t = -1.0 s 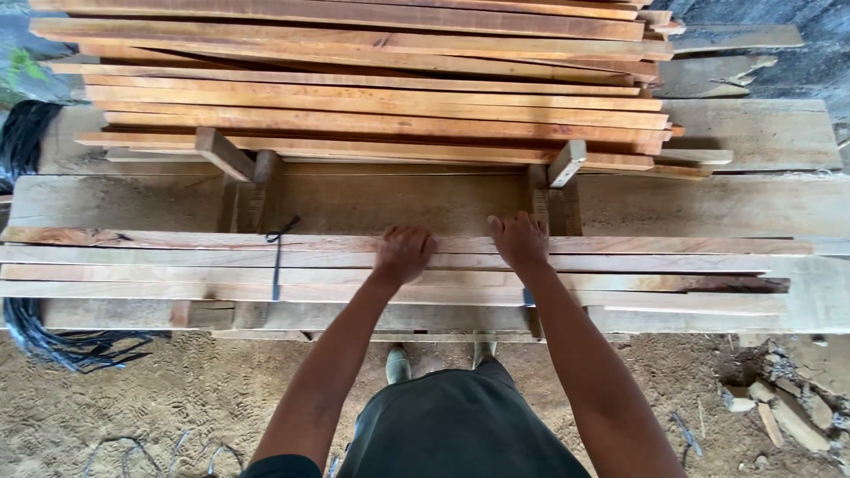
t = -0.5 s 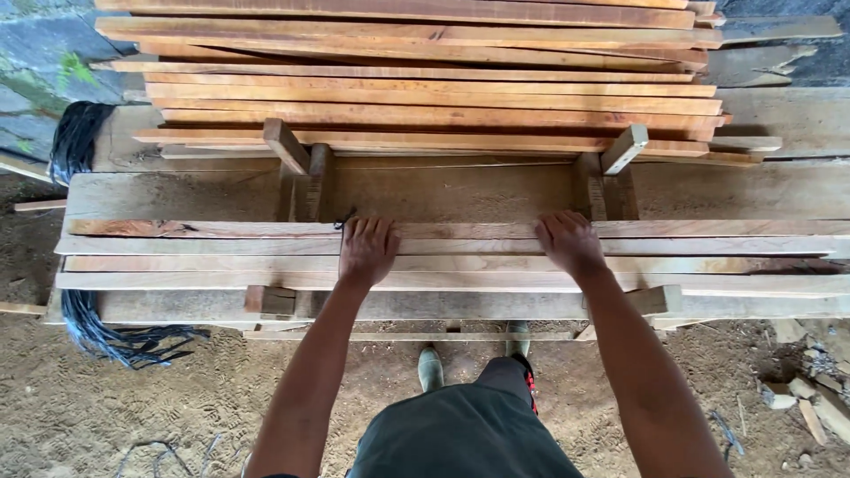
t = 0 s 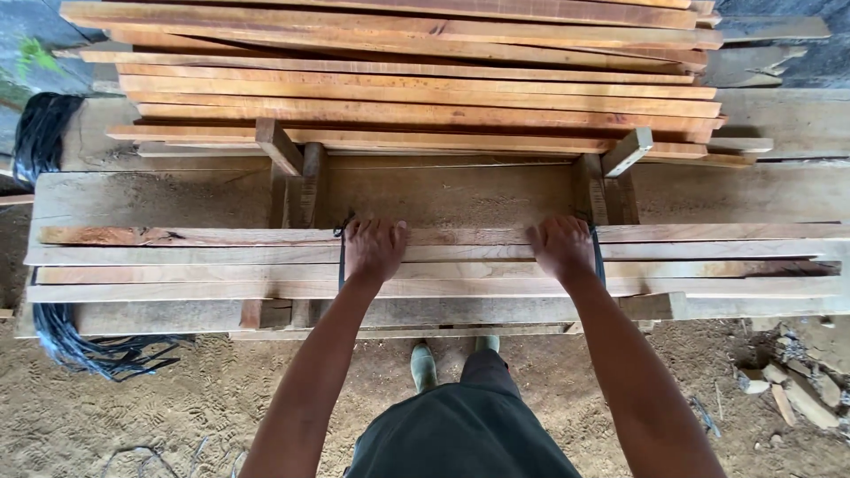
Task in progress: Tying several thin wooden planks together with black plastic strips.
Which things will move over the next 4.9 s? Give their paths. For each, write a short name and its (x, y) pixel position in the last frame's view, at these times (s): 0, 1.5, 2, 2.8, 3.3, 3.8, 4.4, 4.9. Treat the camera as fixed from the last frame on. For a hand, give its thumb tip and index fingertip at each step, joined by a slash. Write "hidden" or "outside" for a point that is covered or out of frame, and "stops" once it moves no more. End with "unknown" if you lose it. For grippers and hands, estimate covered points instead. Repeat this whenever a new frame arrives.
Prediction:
tied bundle of pale wooden planks: (441, 263) (446, 267) (438, 273) (428, 251) (433, 221) stops
left hand: (400, 223)/(390, 235) (403, 276)/(397, 243) (373, 281)/(392, 257) (362, 287)/(386, 228) (356, 243)/(364, 193) (383, 237)/(376, 194) (394, 239)/(384, 198) (382, 240)/(381, 199)
right hand: (529, 228)/(545, 240) (544, 239)/(553, 238) (542, 301)/(542, 263) (556, 284)/(540, 229) (549, 248)/(561, 189) (525, 245)/(542, 182) (500, 241)/(515, 194) (515, 240)/(514, 194)

